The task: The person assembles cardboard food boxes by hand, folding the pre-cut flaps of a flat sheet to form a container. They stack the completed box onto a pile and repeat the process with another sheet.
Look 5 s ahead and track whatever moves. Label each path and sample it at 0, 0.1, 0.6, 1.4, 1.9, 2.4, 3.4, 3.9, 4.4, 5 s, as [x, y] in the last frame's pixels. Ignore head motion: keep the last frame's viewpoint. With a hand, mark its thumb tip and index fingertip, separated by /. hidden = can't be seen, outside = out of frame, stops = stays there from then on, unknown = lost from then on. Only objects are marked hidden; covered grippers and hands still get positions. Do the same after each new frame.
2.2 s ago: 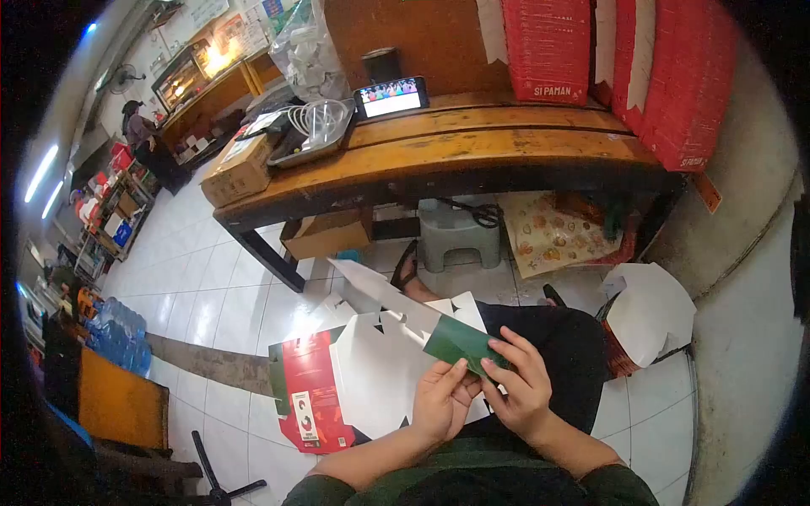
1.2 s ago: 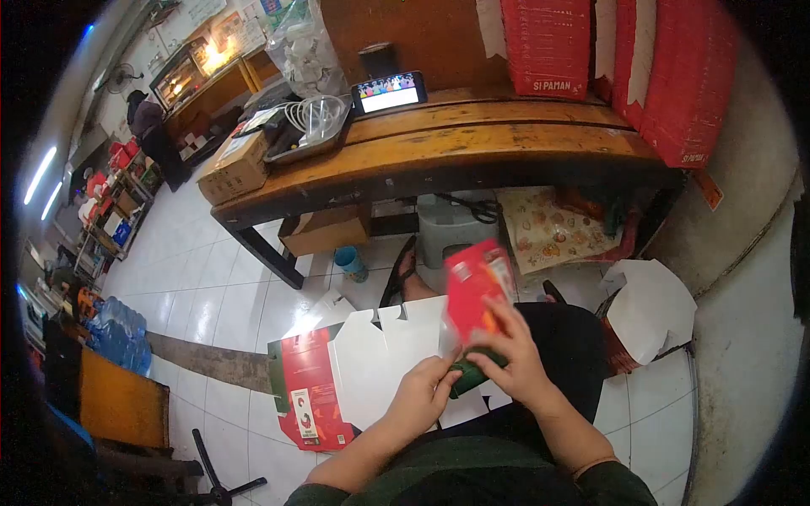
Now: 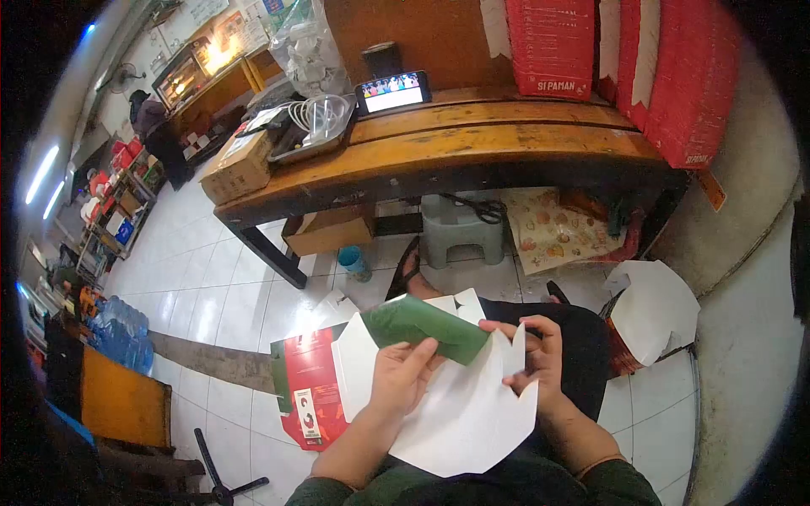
red and green cardboard food box: [456, 379] [444, 367] [431, 337] [456, 340] [465, 346] [408, 315] [462, 339] [531, 307] [527, 260] [499, 335]
stack of nested red food boxes: [629, 339] [629, 339] [629, 339] [629, 339] [629, 339] [630, 337] [558, 315] [487, 371] [489, 356] [491, 393]
left hand: [427, 344]/[435, 325] [434, 350]/[442, 332] [457, 370]/[465, 345] [459, 381]/[459, 342] [471, 385]/[474, 362] [402, 365]/[400, 346] [420, 429]/[387, 399] [452, 385]/[440, 337] [464, 351]/[463, 312] [439, 385]/[431, 370]
right hand: [497, 384]/[507, 332] [480, 376]/[485, 338] [477, 381]/[482, 353] [486, 358]/[488, 346] [532, 339]/[529, 315] [638, 354]/[650, 343] [531, 388]/[544, 355] [562, 394]/[587, 377] [535, 348]/[557, 340] [530, 394]/[552, 380]

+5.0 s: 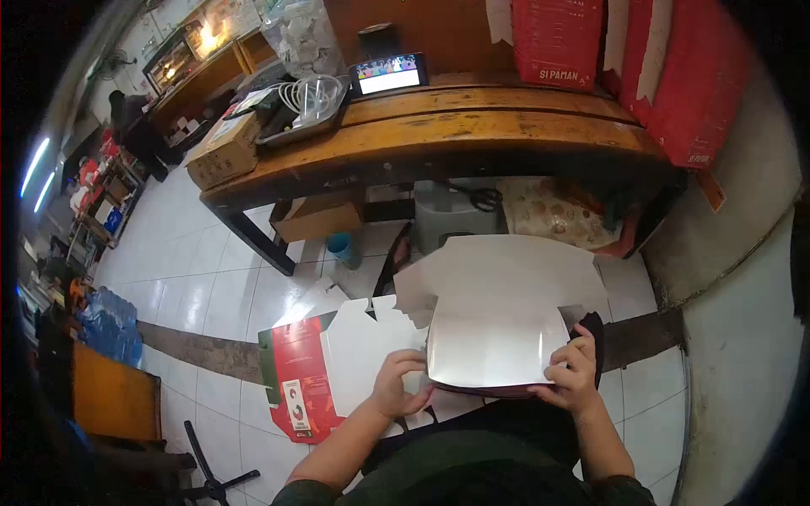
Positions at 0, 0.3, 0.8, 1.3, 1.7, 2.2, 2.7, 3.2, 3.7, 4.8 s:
red and green cardboard food box: [496, 329] [500, 339] [510, 334] [497, 341] [500, 345] [504, 340] [510, 323] [672, 266] [649, 310] [658, 317]
red and green cardboard food box: [364, 348] [364, 348] [364, 348] [364, 348] [364, 348] [364, 348] [364, 348] [364, 348] [419, 368] [393, 390]
stack of nested red food boxes: [491, 392] [493, 401] [497, 395] [490, 286] [493, 284] [493, 396] [498, 384] [634, 301] [622, 344] [628, 354]
left hand: [433, 380]/[425, 364] [427, 390]/[428, 380] [437, 352]/[446, 309] [435, 327]/[437, 308] [432, 323]/[429, 323] [438, 302]/[435, 310] [400, 290]/[391, 281] [434, 314]/[426, 294] [420, 307]/[427, 298] [400, 318]/[406, 310]
right hand: [526, 390]/[549, 376] [560, 386]/[546, 341] [549, 373]/[548, 343] [539, 383]/[544, 354] [544, 384]/[547, 351] [551, 365]/[550, 339] [520, 391]/[547, 368] [655, 330]/[670, 333] [639, 360]/[650, 358] [481, 367]/[480, 351]

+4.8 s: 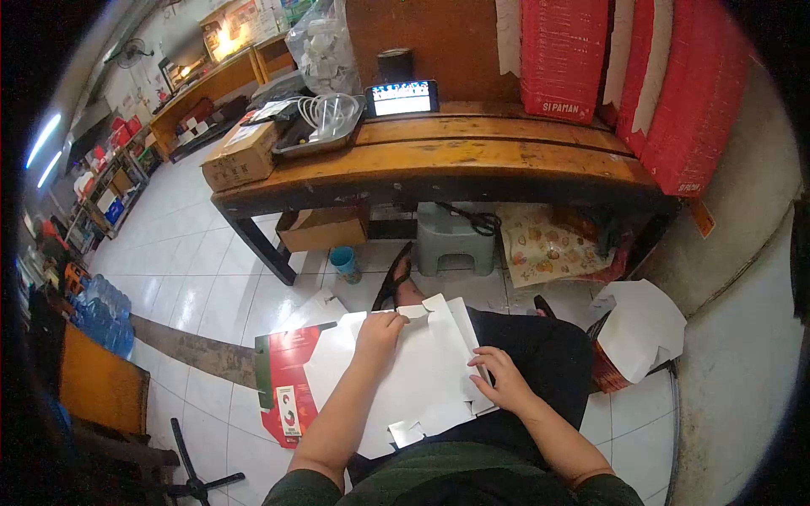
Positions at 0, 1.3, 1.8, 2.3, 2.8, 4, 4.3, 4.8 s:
red and green cardboard food box: [405, 377] [435, 378] [454, 342] [459, 332] [495, 311] [511, 329] [501, 322] [506, 351]
left hand: [399, 331]/[406, 323] [416, 354]/[395, 352] [440, 373]/[440, 337] [455, 380]/[466, 360] [460, 380]/[471, 371] [469, 389]/[471, 359] [470, 390]/[474, 363] [448, 383]/[449, 359]
right hand: [474, 380]/[474, 364] [504, 357]/[509, 345] [518, 401]/[528, 380] [491, 397]/[494, 382] [501, 372]/[500, 355] [492, 353]/[505, 341] [490, 368]/[496, 355] [527, 333]/[524, 301]

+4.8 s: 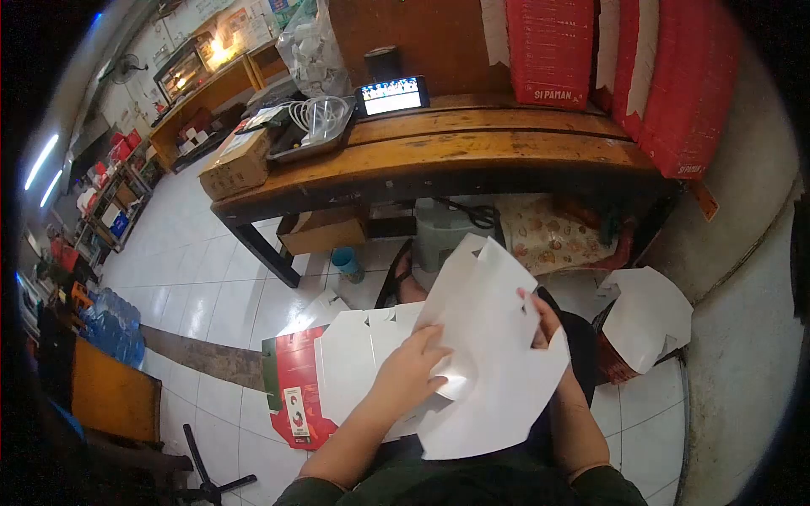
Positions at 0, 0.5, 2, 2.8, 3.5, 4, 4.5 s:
red and green cardboard food box: [645, 319] [645, 319] [645, 319] [645, 319] [667, 274] hidden hidden
red and green cardboard food box: [483, 348] [431, 313] [450, 341] [458, 349] [331, 276] [433, 330] [484, 331]
stack of nested red food boxes: [616, 357] [616, 357] [616, 357] [616, 357] [629, 315] [554, 315] [419, 364]
left hand: [447, 379]/[447, 355] [397, 354]/[406, 315] [441, 376]/[447, 340] [453, 384]/[461, 352] [321, 357]/[301, 339] [406, 422]/[368, 410] [445, 403]/[431, 376]
right hand: [524, 327]/[521, 294] [472, 410]/[458, 385] [488, 357]/[491, 345] [536, 340]/[550, 305] [651, 346]/[667, 347] [522, 371]/[527, 346] [554, 387]/[557, 376]

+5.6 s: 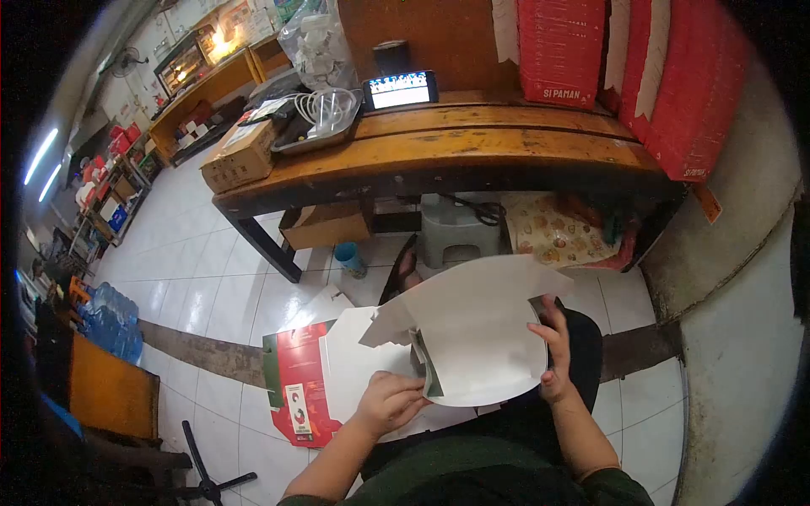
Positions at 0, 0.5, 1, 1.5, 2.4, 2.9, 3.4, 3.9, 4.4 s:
red and green cardboard food box: [478, 339] [484, 332] [484, 339] [492, 329] [652, 318] stops
red and green cardboard food box: [354, 364] [354, 364] [354, 364] [354, 364] [430, 366] [436, 313] [399, 319] [446, 317] [521, 319]
stack of nested red food boxes: [418, 361] [421, 354] [400, 309] [493, 392] [623, 359] stops
left hand: [419, 402]/[419, 396] [418, 357]/[408, 326] [418, 346]/[413, 333] [401, 342]/[405, 336] [444, 326]/[454, 317] [431, 367]/[436, 322] [451, 356]/[451, 325] [479, 372]/[491, 351] [471, 375]/[480, 356]
right hand: [545, 373]/[530, 325] [537, 373]/[528, 328] [540, 373]/[531, 337] [524, 380]/[547, 368] [650, 350]/[660, 347] [527, 370]/[534, 351] [507, 374]/[500, 351] [497, 378]/[507, 362] [533, 332]/[537, 308]

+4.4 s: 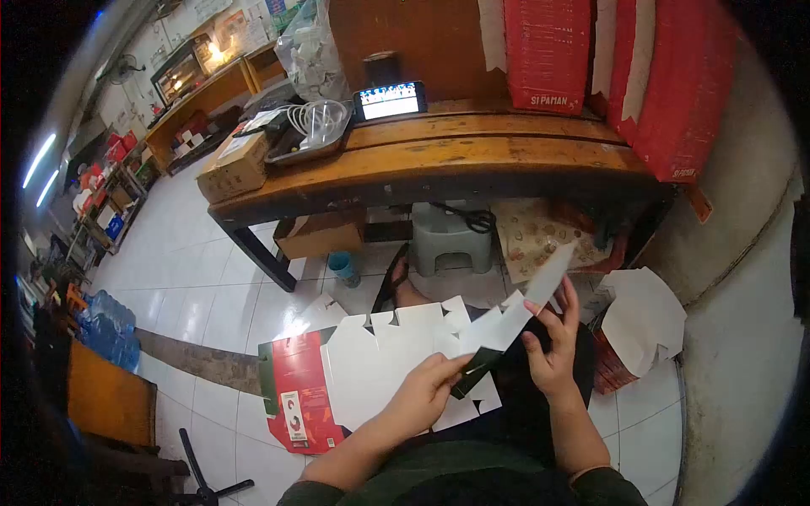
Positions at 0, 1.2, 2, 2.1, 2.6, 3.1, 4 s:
red and green cardboard food box: [506, 323] [457, 353] [435, 350] [428, 343] [429, 343] [443, 337] [427, 325]
left hand: [460, 379]/[469, 360] [443, 366]/[435, 316] [434, 362]/[441, 333] [446, 368]/[454, 338] [464, 362]/[463, 345] [446, 371]/[449, 352] [409, 370]/[409, 356]
right hand: [520, 336]/[523, 312] [486, 385]/[487, 338] [478, 396]/[477, 367] [477, 391]/[484, 361] [481, 370]/[481, 350] [489, 362]/[493, 352] [627, 380]/[644, 355]

